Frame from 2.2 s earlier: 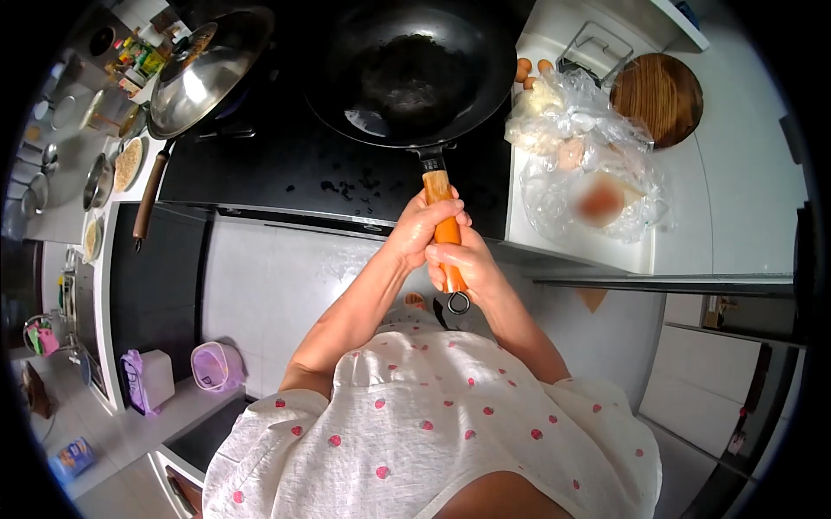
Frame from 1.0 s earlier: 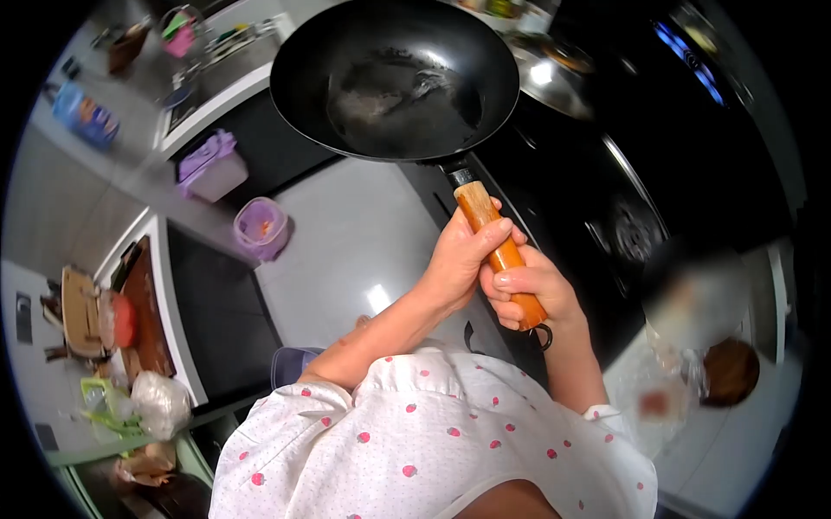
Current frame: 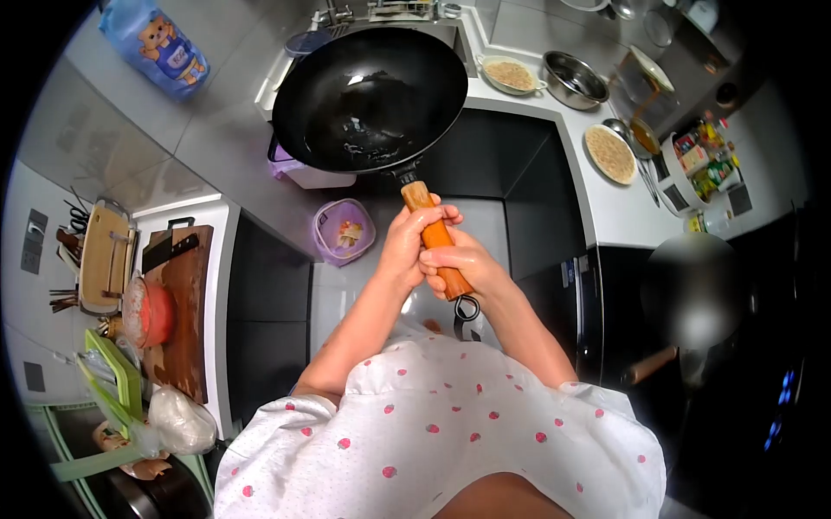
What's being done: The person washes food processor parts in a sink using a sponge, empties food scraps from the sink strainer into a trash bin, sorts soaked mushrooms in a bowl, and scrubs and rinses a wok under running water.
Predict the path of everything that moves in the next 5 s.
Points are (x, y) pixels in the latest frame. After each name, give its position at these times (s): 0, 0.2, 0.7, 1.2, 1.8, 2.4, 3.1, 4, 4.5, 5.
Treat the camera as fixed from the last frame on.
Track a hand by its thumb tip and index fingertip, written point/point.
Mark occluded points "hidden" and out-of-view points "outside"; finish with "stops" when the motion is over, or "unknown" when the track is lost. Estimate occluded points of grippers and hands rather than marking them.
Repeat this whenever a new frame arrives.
black wok with wooden handle: (370, 101) (362, 73) (358, 38) (362, 28) (365, 31) (388, 32) (378, 52) (374, 58) stops
left hand: (437, 209)/(438, 201) (413, 134)/(413, 139) (381, 62)/(382, 67) (397, 42)/(396, 47) (386, 42)/(386, 48) (377, 42)/(387, 44) (375, 53)/(381, 56) (354, 37)/(357, 42) (366, 28)/(368, 30) (377, 21)/(378, 23)
right hand: (427, 254)/(428, 247) (402, 170)/(403, 171) (367, 70)/(368, 78) (396, 46)/(395, 50) (382, 44)/(381, 47) (367, 37)/(367, 44) (374, 40)/(383, 48) (347, 7)/(345, 3) (357, 19)/(357, 16) (373, 26)/(368, 29)

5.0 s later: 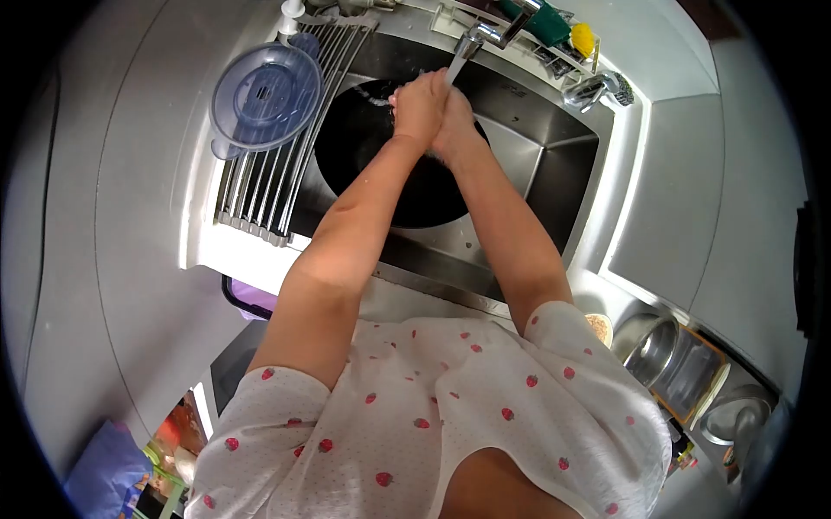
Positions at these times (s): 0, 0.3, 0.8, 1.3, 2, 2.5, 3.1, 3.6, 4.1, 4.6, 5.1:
left hand: (443, 80)/(444, 79) (408, 127)/(411, 117) (360, 236)/(332, 241) (364, 271)/(354, 259) (352, 300)/(353, 279) (345, 307)/(347, 277) (343, 304)/(345, 276) (338, 307)/(343, 273) (331, 303)/(333, 265) stops
right hand: (428, 82)/(413, 87) (438, 114)/(434, 112) (422, 102)/(416, 105) (433, 125)/(430, 120) (458, 132)/(457, 128) (363, 125)/(348, 131) (425, 166)/(420, 175) (387, 115)/(392, 112) (455, 151)/(453, 160) (416, 212)/(418, 218) (390, 207)/(389, 205)

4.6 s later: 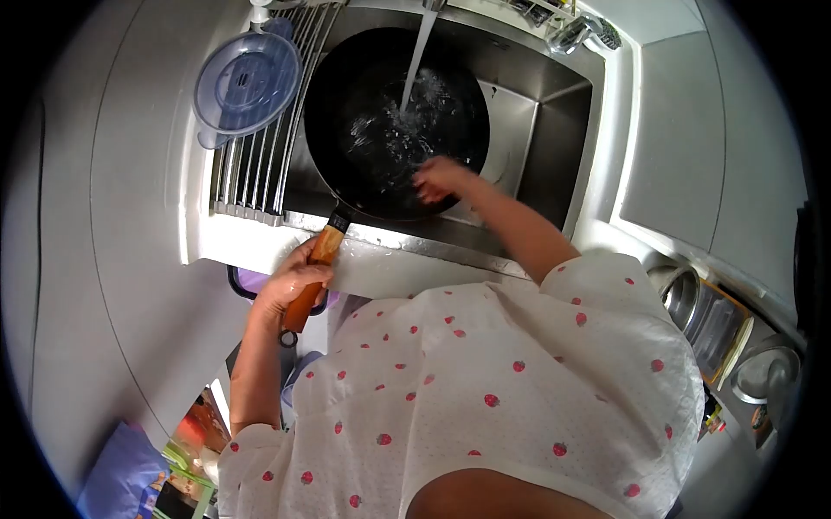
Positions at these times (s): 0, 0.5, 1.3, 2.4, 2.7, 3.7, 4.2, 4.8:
white scrub brush: (606, 34) (606, 34) (607, 34) (421, 91) (355, 150) (440, 127) (371, 157) (397, 102)
left hand: (329, 273)/(331, 236) (331, 270)/(330, 233) (357, 245)/(363, 243) (354, 237)/(364, 235) (355, 242)/(362, 235) (354, 258)/(357, 234) (357, 244)/(363, 234) (360, 239)/(362, 233)
right hand: (413, 177)/(416, 184) (385, 175)/(385, 173) (586, 33)/(617, 45) (419, 102)/(431, 81) (359, 154)/(361, 133) (443, 138)/(449, 109) (377, 171)/(376, 146) (385, 107)/(404, 94)

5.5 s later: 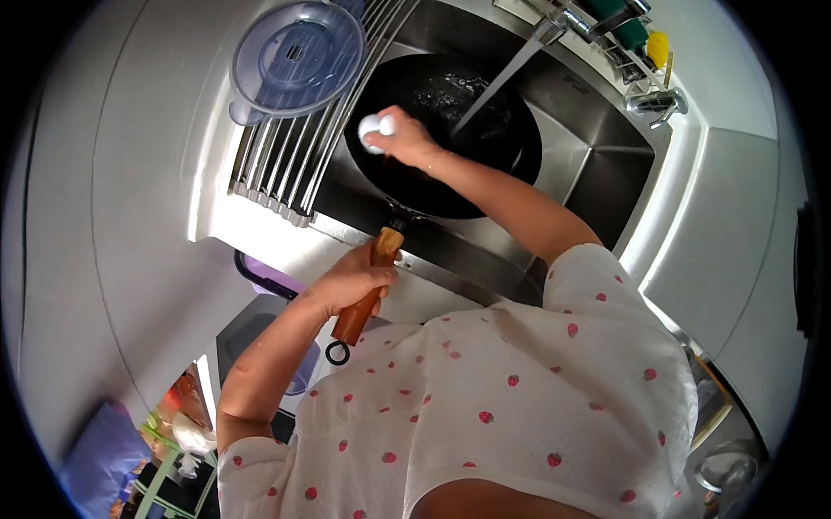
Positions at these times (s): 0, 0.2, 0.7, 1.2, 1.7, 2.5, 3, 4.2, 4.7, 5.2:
black wok with wooden handle: (443, 136) (447, 139) (448, 137) (448, 138) (450, 139) (447, 137) (446, 136) (449, 139) (450, 144) (460, 143)
white scrub brush: (375, 132) (438, 64) (504, 139) (489, 174) (490, 192) (493, 144) (402, 175) (408, 181) (478, 100) (676, 176)
left hand: (398, 277)/(393, 263) (396, 276)/(392, 261) (401, 278)/(398, 261) (404, 278)/(400, 260) (401, 274)/(396, 262) (401, 276)/(395, 253) (399, 277)/(393, 252) (400, 281)/(397, 266) (411, 280)/(390, 264) (488, 109)/(496, 116)
right hand: (366, 141)/(381, 118) (422, 64)/(451, 65) (505, 152)/(502, 125) (483, 186)/(492, 163) (494, 196)/(497, 166) (493, 160)/(491, 134) (405, 188)/(394, 164) (402, 183)/(415, 182) (466, 103)/(476, 88) (663, 162)/(672, 166)

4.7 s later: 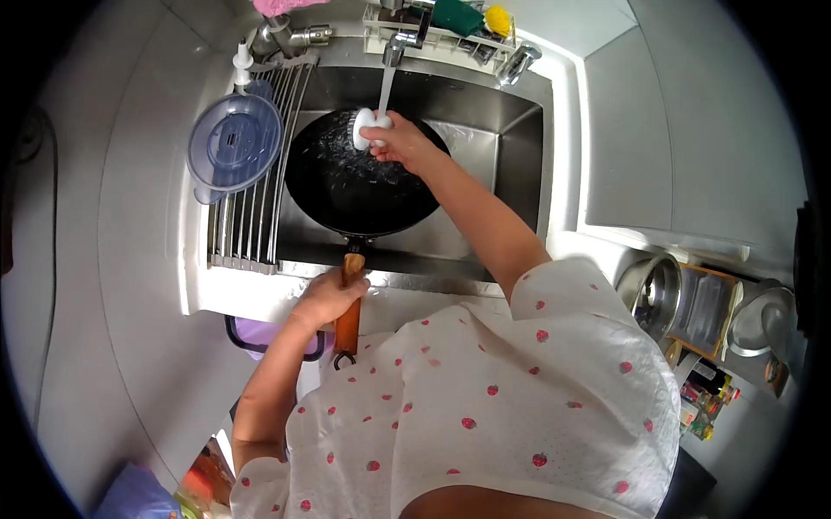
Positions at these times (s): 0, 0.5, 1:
white scrub brush: (369, 128) (548, 108) (553, 67)
left hand: (365, 283)/(348, 280) (376, 132)/(384, 135) (397, 68)/(405, 77)
right hand: (361, 135)/(370, 122) (537, 105)/(551, 105) (424, 91)/(412, 97)

